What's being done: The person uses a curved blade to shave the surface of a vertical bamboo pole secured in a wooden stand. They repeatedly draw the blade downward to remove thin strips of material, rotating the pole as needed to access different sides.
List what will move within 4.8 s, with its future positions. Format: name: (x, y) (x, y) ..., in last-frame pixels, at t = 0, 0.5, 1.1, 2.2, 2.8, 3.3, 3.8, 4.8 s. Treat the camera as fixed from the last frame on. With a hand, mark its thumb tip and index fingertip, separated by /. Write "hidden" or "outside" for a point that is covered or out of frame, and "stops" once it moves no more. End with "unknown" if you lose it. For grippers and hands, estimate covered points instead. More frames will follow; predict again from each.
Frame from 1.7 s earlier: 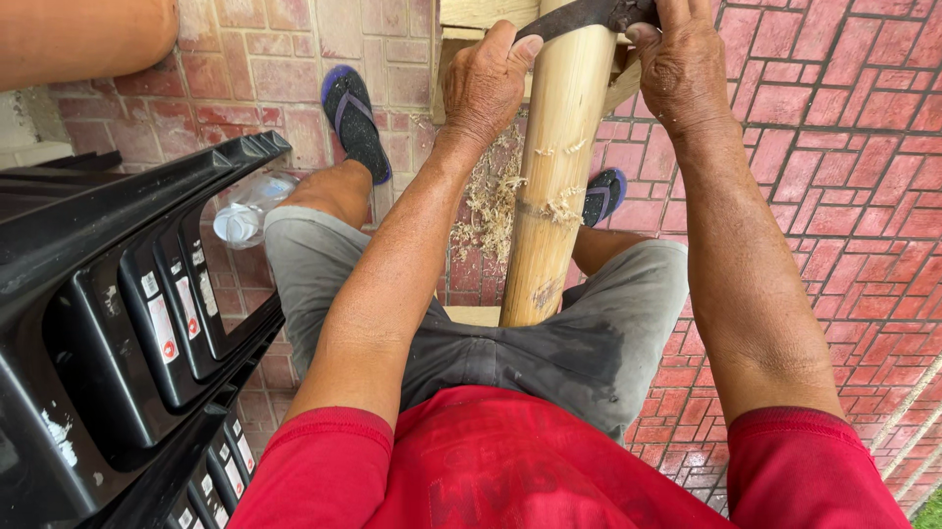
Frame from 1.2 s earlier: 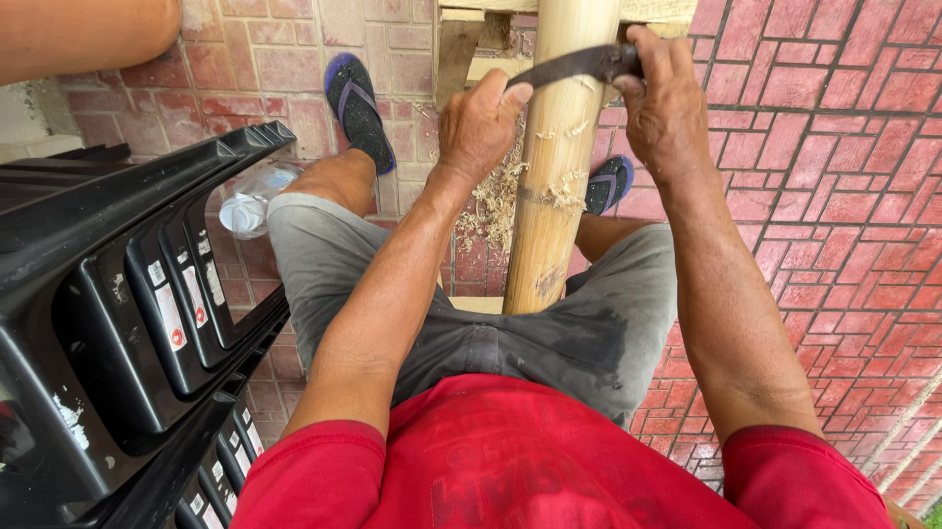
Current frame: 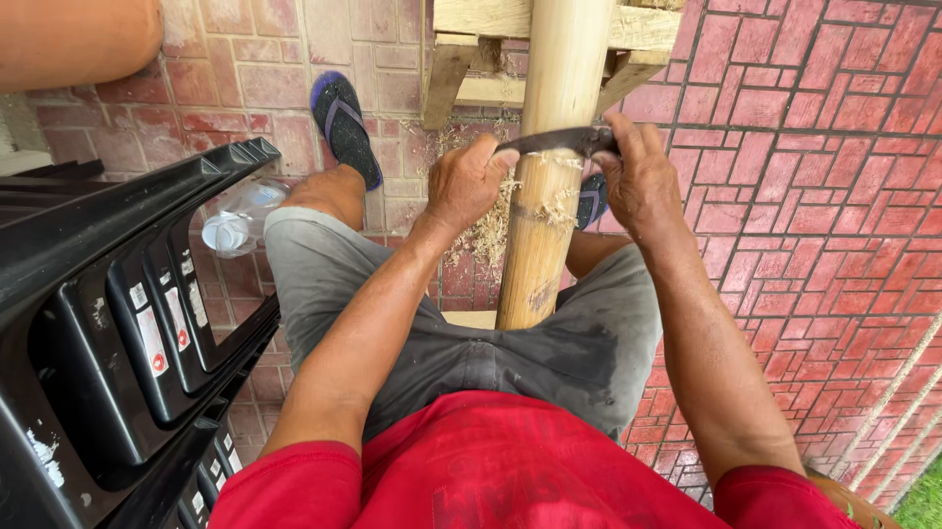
dark curved metal blade: (559, 140) (567, 68) outside (564, 100) (553, 113) (546, 162) (550, 154) (551, 179)
left hand: (512, 142)/(494, 156) (519, 80)/(502, 103) outside (513, 105)/(498, 125) (503, 127)/(487, 147) (503, 161)/(485, 173) (510, 157)/(492, 169) (504, 172)/(490, 190)
right hand: (593, 150)/(609, 107) (615, 84)/(628, 44) (635, 0)/outside (606, 117)/(622, 76) (589, 134)/(602, 97) (585, 174)/(597, 139) (589, 170)/(602, 136) (589, 186)/(603, 157)

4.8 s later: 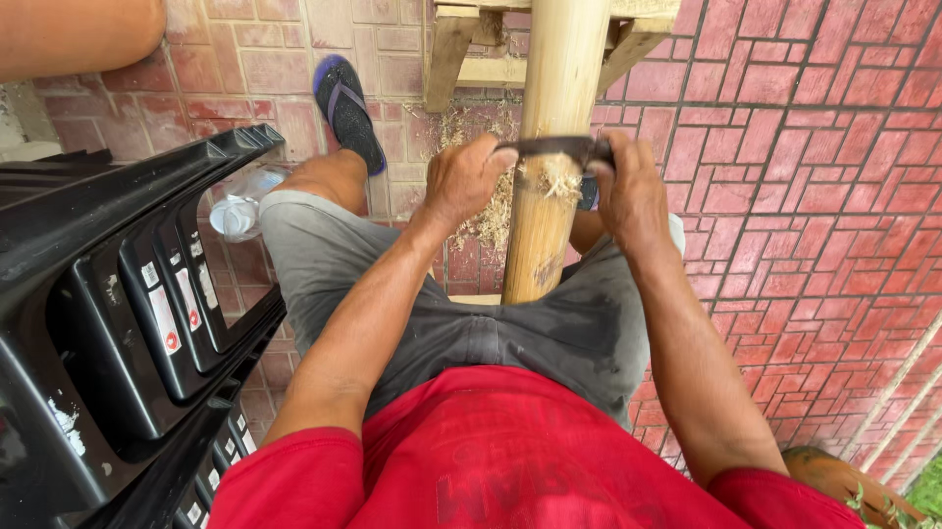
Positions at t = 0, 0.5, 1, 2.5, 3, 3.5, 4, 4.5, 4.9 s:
dark curved metal blade: (556, 145) (560, 104) (561, 160) (559, 149) (563, 143) (560, 133) (554, 146) (554, 155) (557, 118)
left hand: (508, 139)/(494, 158) (507, 139)/(488, 154) (519, 127)/(495, 143) (518, 160)/(495, 168) (507, 175)/(488, 183) (509, 165)/(493, 167) (514, 132)/(495, 142) (514, 117)/(492, 118) (511, 162)/(491, 168)
right hand: (596, 153)/(610, 121) (594, 150)/(604, 128) (598, 161)/(611, 124) (591, 179)/(599, 150) (597, 163)/(610, 130) (600, 147)/(607, 115) (592, 156)/(598, 125) (593, 163)/(599, 128) (602, 167)/(614, 144)

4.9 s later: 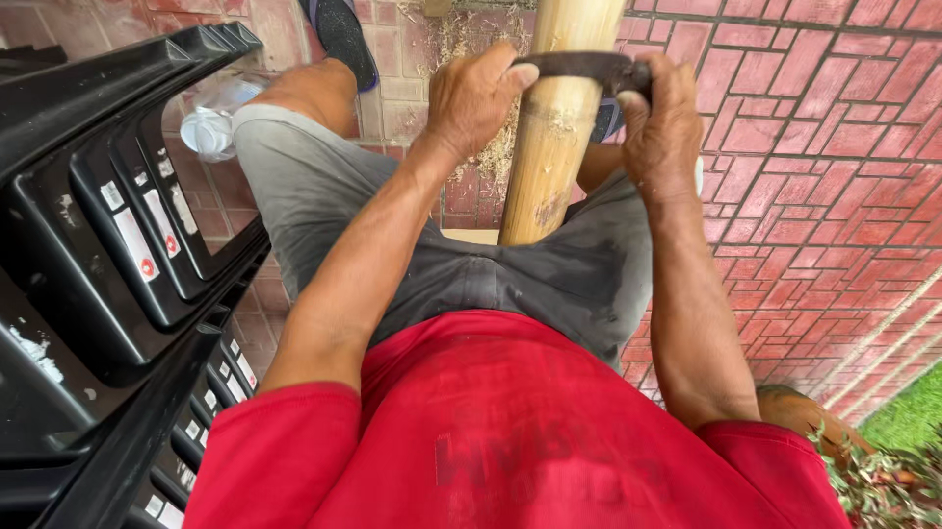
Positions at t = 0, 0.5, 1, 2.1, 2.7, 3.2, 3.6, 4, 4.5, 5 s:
dark curved metal blade: (578, 65) (573, 84) (579, 2) (571, 34) (582, 43) (578, 51) (581, 47) outside outside (572, 65)
left hand: (525, 113)/(504, 119) (525, 102)/(500, 105) (523, 29)/(494, 40) (526, 64)/(500, 64) (528, 75)/(513, 70) (528, 81)/(518, 74) (527, 75)/(515, 72) (544, 7)/(520, 15) outside (527, 78)/(503, 81)
right hand: (623, 121)/(638, 96) (608, 112)/(611, 90) (612, 41)/outside (595, 57)/(613, 14) (592, 64)/(628, 10) (615, 56)/(632, 11) (612, 75)/(630, 19) outside outside (599, 70)/(621, 26)

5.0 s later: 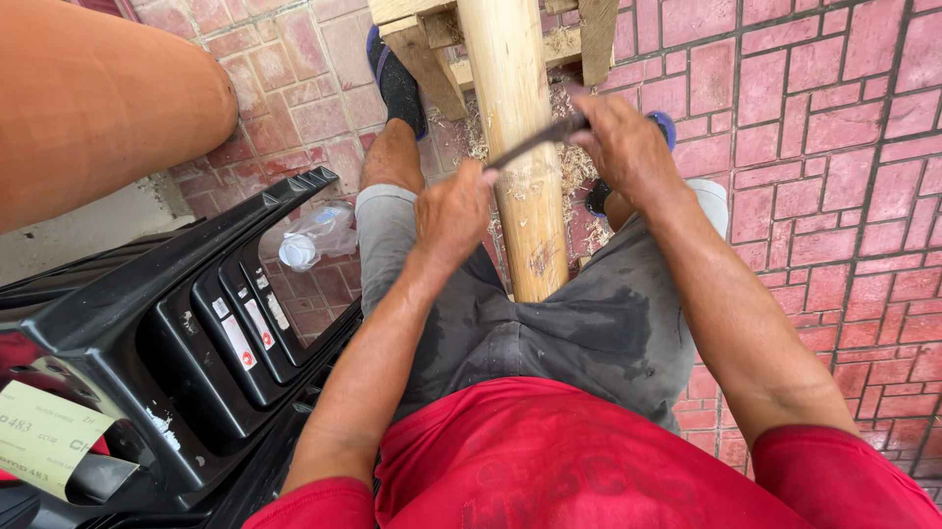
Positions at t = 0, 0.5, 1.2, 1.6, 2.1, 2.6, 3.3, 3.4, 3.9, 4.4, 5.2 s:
dark curved metal blade: (537, 140) (536, 87) (528, 46) (529, 72) (543, 130) (524, 8) outside (528, 37) (512, 5) (547, 138) (530, 15)
left hand: (495, 166)/(478, 173) (492, 125)/(477, 133) (482, 90)/(469, 103) (480, 106)/(468, 124) (496, 161)/(479, 169) (474, 41)/(463, 58) (467, 32)/(460, 34) (477, 72)/(469, 87) (462, 42)/(453, 51) (498, 162)/(482, 168) (487, 55)/(469, 71)
right hand: (571, 133)/(574, 91) (581, 90)/(585, 42) (576, 57)/(582, 9) (582, 81)/(583, 29) (584, 133)/(589, 83) (571, 17)/outside (581, 6)/outside (581, 47)/outside (573, 18)/outside (589, 141)/(592, 93) (578, 42)/(592, 1)

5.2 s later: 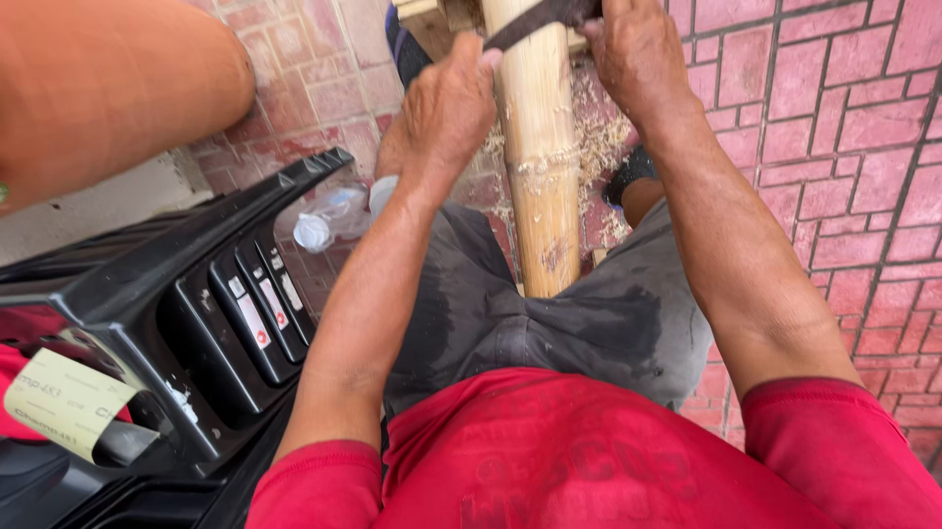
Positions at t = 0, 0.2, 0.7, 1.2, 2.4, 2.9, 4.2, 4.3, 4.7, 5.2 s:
dark curved metal blade: (537, 18) (547, 83) (551, 99) (558, 156) (554, 166) (558, 153) (553, 127) (549, 161) (546, 117) (546, 127)
left hand: (493, 58)/(474, 73) (506, 116)/(487, 125) (515, 151)/(498, 161) (517, 166)/(502, 160) (528, 174)/(509, 168) (528, 172)/(513, 172) (514, 166)/(498, 179) (517, 168)/(500, 173) (511, 163)/(494, 175) (507, 146)/(493, 160)
right hand: (586, 45)/(601, 5) (588, 89)/(598, 44) (592, 121)/(599, 79) (592, 146)/(601, 98) (605, 115)/(596, 120) (604, 111)/(599, 114) (597, 111)/(595, 121) (596, 111)/(596, 122) (594, 115)/(592, 116) (567, 107)/(587, 101)

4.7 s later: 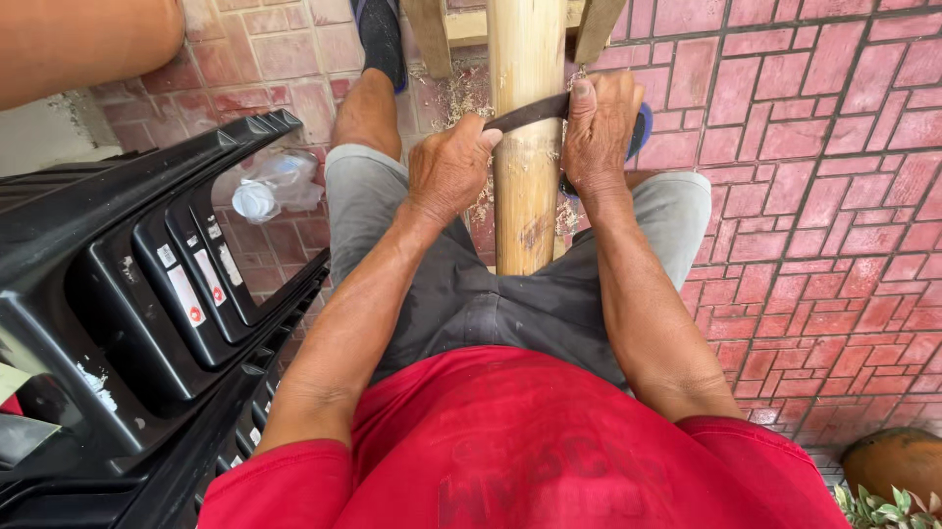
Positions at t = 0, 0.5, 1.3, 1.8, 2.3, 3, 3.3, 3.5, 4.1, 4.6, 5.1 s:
dark curved metal blade: (534, 112) (533, 122) (517, 32) (521, 136) outside outside outside (524, 46) outside outside outside
left hand: (496, 154)/(476, 163) (491, 135)/(473, 147) (476, 63)/(472, 88) (484, 157)/(477, 163) outside outside/(459, 5) outside (477, 50)/(464, 68) outside/(471, 18) (374, 41)/(398, 65) (374, 19)/(396, 44)
right hand: (580, 117)/(576, 117) (558, 104)/(577, 101) (547, 16)/(576, 13) (548, 134)/(573, 118) outside outside outside (552, 22)/(578, 11) outside outside outside

